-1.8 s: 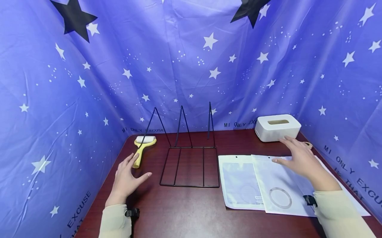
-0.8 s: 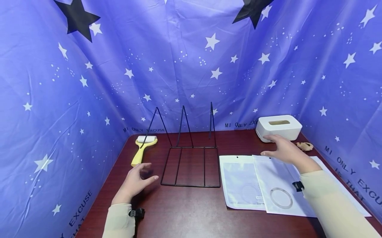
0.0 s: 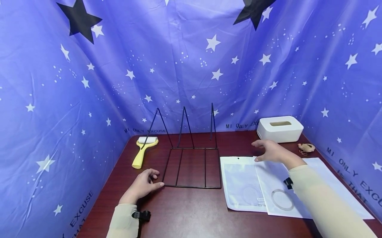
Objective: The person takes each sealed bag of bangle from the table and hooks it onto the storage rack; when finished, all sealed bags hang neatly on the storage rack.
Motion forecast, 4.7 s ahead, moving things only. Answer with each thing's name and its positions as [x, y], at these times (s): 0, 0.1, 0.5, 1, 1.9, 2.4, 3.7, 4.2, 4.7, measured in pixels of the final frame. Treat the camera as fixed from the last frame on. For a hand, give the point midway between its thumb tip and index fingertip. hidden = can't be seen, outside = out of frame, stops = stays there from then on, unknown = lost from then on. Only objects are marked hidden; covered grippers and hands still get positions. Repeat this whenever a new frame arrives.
white sealed bag with clear bangle: [243, 183] [243, 183] [243, 183] [243, 183] [242, 183] [242, 183] [237, 173] [238, 173] [240, 174]
right hand: [257, 153] [256, 153] [252, 154] [248, 156] [249, 161] [249, 161] [248, 150] [252, 147] [255, 150]

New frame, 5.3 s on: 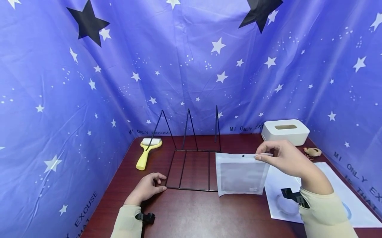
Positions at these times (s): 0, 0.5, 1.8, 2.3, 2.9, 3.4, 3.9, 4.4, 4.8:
white sealed bag with clear bangle: [241, 175] [239, 177] [218, 172] [210, 172] [203, 171] [196, 173] [188, 173] [180, 172] [176, 171]
left hand: [168, 186] [168, 185] [168, 185] [167, 183] [180, 185] [186, 188] [178, 187] [171, 185] [163, 184]
right hand: [261, 158] [260, 158] [237, 152] [228, 152] [221, 151] [213, 153] [207, 162] [203, 164] [198, 164]

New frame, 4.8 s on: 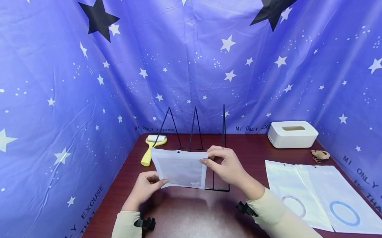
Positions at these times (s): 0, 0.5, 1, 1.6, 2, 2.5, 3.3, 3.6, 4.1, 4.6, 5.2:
white sealed bag with clear bangle: [181, 169] [172, 169] [166, 167] [162, 167] [160, 166] [158, 168] [158, 164] [159, 162] [161, 157] [163, 151] [166, 144]
left hand: [169, 181] [158, 180] [152, 179] [148, 178] [146, 178] [144, 179] [144, 177] [145, 175] [147, 169] [150, 164] [152, 158]
right hand: [205, 163] [195, 163] [189, 161] [184, 161] [181, 159] [176, 161] [178, 156] [179, 154] [180, 147] [181, 140] [184, 132]

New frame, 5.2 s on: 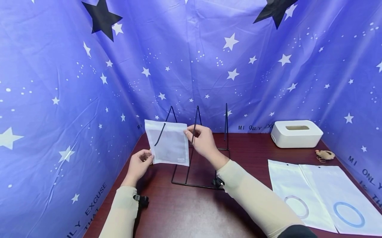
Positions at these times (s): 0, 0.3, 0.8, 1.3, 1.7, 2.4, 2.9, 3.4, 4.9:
white sealed bag with clear bangle: [168, 143] [169, 139] [171, 136] stops
left hand: [154, 156] [156, 153] [157, 149] [158, 148] [158, 148] [156, 150] [158, 159] [174, 173] [177, 180]
right hand: [186, 131] [187, 127] [189, 122] [189, 122] [189, 122] [195, 134] [213, 146] [242, 146] [284, 134]

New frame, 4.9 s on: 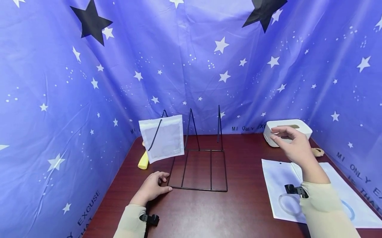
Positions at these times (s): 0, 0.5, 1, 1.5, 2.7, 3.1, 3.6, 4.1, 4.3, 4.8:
white sealed bag with mauve bangle: [286, 188] [286, 188] [286, 188] [286, 188] [291, 190] [290, 190] [287, 189] [276, 186] stops
right hand: [276, 133] [285, 138] [291, 142] [290, 148] [287, 163] [286, 165] [280, 164] [276, 163] [280, 164] [282, 166]

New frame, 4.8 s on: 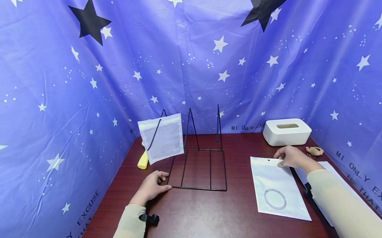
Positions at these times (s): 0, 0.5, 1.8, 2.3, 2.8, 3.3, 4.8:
white sealed bag with mauve bangle: [276, 186] [276, 185] [273, 182] [274, 181] [275, 178] [274, 175] [281, 166]
right hand: [281, 165] [281, 160] [283, 157] [286, 155] [289, 151] [291, 149] [305, 145]

